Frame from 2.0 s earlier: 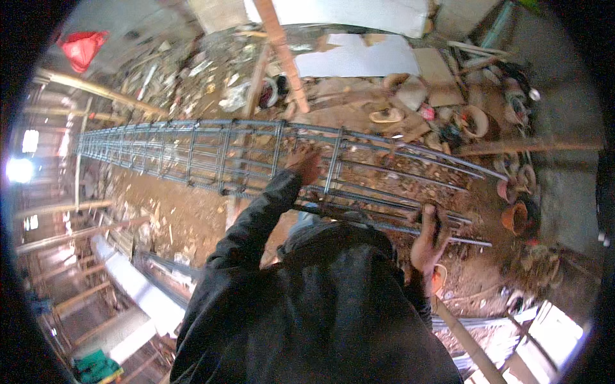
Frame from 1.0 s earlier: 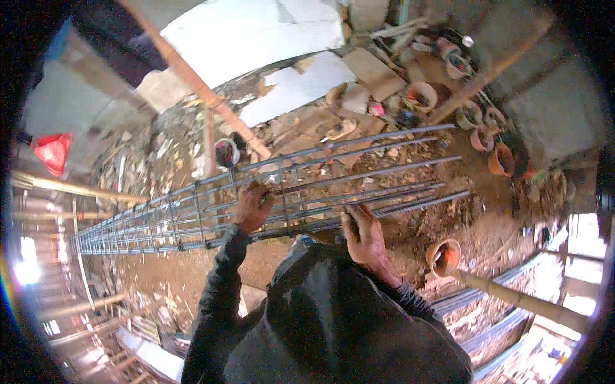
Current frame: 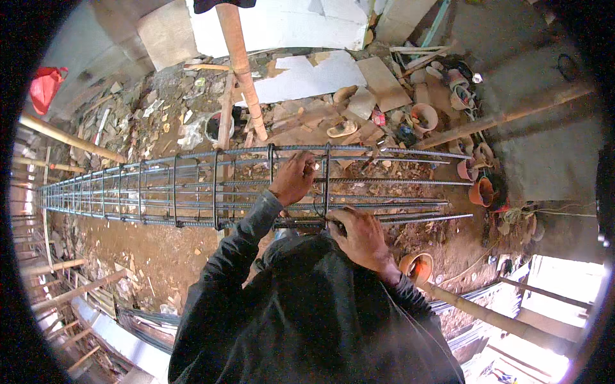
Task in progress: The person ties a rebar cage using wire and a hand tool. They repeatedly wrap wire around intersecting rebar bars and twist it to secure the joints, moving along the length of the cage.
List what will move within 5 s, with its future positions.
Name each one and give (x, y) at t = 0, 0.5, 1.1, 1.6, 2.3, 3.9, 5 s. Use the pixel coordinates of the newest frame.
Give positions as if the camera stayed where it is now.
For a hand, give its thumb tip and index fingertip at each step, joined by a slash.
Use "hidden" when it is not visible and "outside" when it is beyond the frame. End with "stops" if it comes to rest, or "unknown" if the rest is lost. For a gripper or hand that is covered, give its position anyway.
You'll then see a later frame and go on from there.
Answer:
short piece of tie wire: (320, 208) (322, 181) (321, 181) (320, 166) (328, 177) (331, 189) (332, 187)
left hand: (312, 170)/(310, 162) (312, 176)/(307, 179) (325, 173)/(314, 179) (324, 171)/(317, 167) (336, 192)/(325, 180) (331, 196)/(315, 190) (333, 190)/(319, 189)
right hand: (330, 228)/(332, 215) (331, 193)/(332, 187) (324, 208)/(323, 188) (323, 162)/(321, 151) (334, 165)/(333, 161) (347, 208)/(342, 192) (343, 186)/(343, 156)

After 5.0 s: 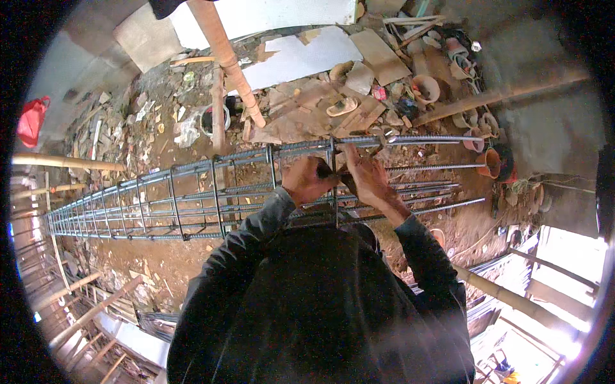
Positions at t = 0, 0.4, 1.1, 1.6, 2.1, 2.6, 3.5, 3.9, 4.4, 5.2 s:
steel tying pincers with orange bands: (376, 145) (376, 145) (376, 145) (376, 145) (376, 145) (376, 145) (376, 145) (376, 145) (376, 145) (390, 148)
short piece of tie wire: (338, 176) (339, 167) (339, 174) (335, 170) (332, 171) (330, 170) (338, 158) (334, 156) (338, 148) (331, 170)
left hand: (339, 180)/(325, 179) (337, 178)/(327, 177) (339, 184)/(326, 168) (323, 195)/(320, 181) (325, 185)/(324, 183) (325, 181)/(324, 183) (343, 154)/(355, 140) (342, 150)/(347, 142) (351, 139)/(364, 127) (315, 183)/(316, 167)
right hand: (350, 172)/(347, 141) (342, 160)/(352, 133) (346, 174)/(352, 157) (344, 166)/(347, 158) (342, 172)/(343, 166) (347, 169)/(345, 164) (346, 185)/(338, 177) (346, 182)/(335, 174) (343, 175)/(336, 170) (381, 150)/(390, 140)

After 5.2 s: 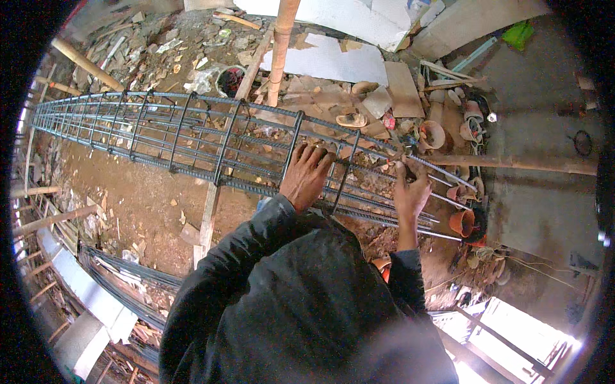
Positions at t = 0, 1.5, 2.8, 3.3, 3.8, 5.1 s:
steel tying pincers with orange bands: (405, 163) (405, 151) (374, 161) (377, 154) (385, 144) (390, 160)
short piece of tie wire: (344, 163) (336, 189) (355, 166) (354, 164) (356, 163) hidden
left hand: (324, 169)/(331, 155) (335, 194)/(327, 181) (343, 163)/(347, 156) (346, 163)/(346, 152) (343, 162)/(346, 153) (360, 187)/(336, 163)
right hand: (393, 163)/(403, 159) (409, 170)/(400, 152) (388, 171)/(387, 158) (413, 153)/(389, 127) (415, 129)/(397, 120) (399, 171)/(411, 155)

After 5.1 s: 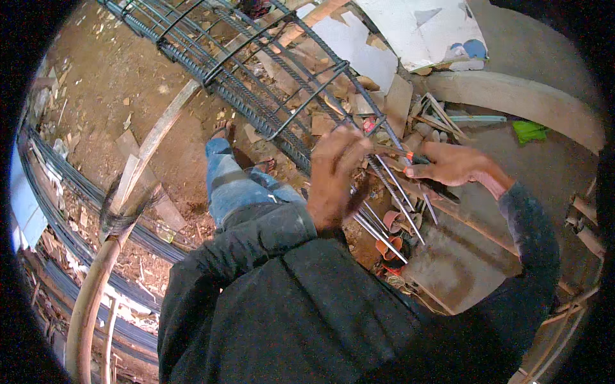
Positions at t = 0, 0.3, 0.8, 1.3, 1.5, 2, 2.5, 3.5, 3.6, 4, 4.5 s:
steel tying pincers with orange bands: (404, 160) (423, 176) (426, 165) (428, 167) (429, 168) (432, 169) (427, 175) (425, 200) (425, 204) (427, 207) (437, 225)
left hand: (365, 170)/(361, 133) (418, 171)/(438, 142) (413, 165)/(424, 128) (424, 165)/(445, 136) (421, 169)/(444, 140) (420, 168)/(433, 128) (417, 168)/(430, 127) (415, 196)/(437, 160) (413, 198)/(442, 163) (419, 203)/(440, 170) (409, 203)/(442, 173)
right hand: (409, 175)/(418, 166) (421, 206)/(420, 172) (431, 171)/(433, 156) (431, 179)/(429, 169) (429, 189)/(424, 170) (434, 176)/(440, 151) (437, 172)/(441, 162) (415, 210)/(428, 189) (416, 206)/(423, 192) (415, 213)/(417, 207) (419, 226)/(407, 215)

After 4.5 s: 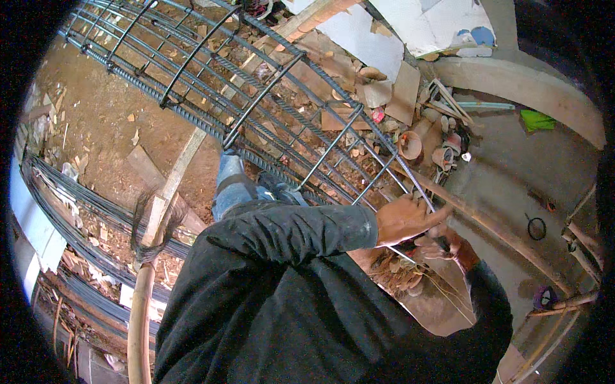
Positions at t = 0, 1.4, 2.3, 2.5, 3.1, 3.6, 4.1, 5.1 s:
steel tying pincers with orange bands: (439, 241) (377, 240) (275, 275) (293, 281) (373, 209) (364, 194) hidden hidden
long strand of tie wire: hidden hidden hidden hidden hidden hidden (133, 260) (179, 294)
left hand: (415, 226)/(446, 202) (330, 248)/(323, 228) (258, 284)/(261, 270) (256, 281)/(248, 263) (153, 262)/(150, 259) (137, 228)/(134, 233) (124, 259)/(126, 256) (191, 293)/(179, 285)
right hand: (423, 243)/(414, 230) (362, 268)/(358, 259) (264, 291)/(255, 277) (305, 280)/(297, 268) (372, 211)/(382, 199) (355, 196)/(375, 186) (378, 234)/(394, 217) (172, 297)/(162, 284)

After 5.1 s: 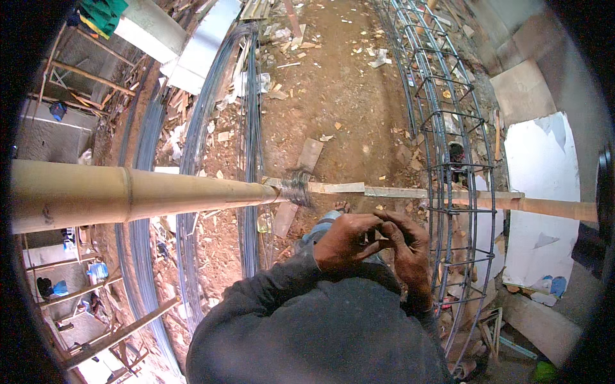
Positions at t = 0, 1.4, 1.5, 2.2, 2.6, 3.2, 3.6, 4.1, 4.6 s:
long strand of tie wire: (378, 230) (413, 230) (413, 231) (382, 208) (413, 199) (357, 176) (338, 163) (341, 150) (427, 143)
left hand: (382, 240)/(382, 228) (288, 195)/(283, 195) (289, 196)/(285, 195) (359, 234)/(363, 222) (369, 216)/(367, 191) (350, 106)/(372, 104) (279, 76)/(287, 102) (302, 74)/(305, 100) (394, 160)/(385, 178)
right hand: (387, 225)/(381, 214) (424, 230)/(413, 227) (424, 230)/(413, 226) (422, 193)/(403, 178) (472, 200)/(451, 198) (361, 234)/(359, 214) (376, 237)/(377, 223) (361, 221)/(370, 210) (467, 135)/(452, 128)

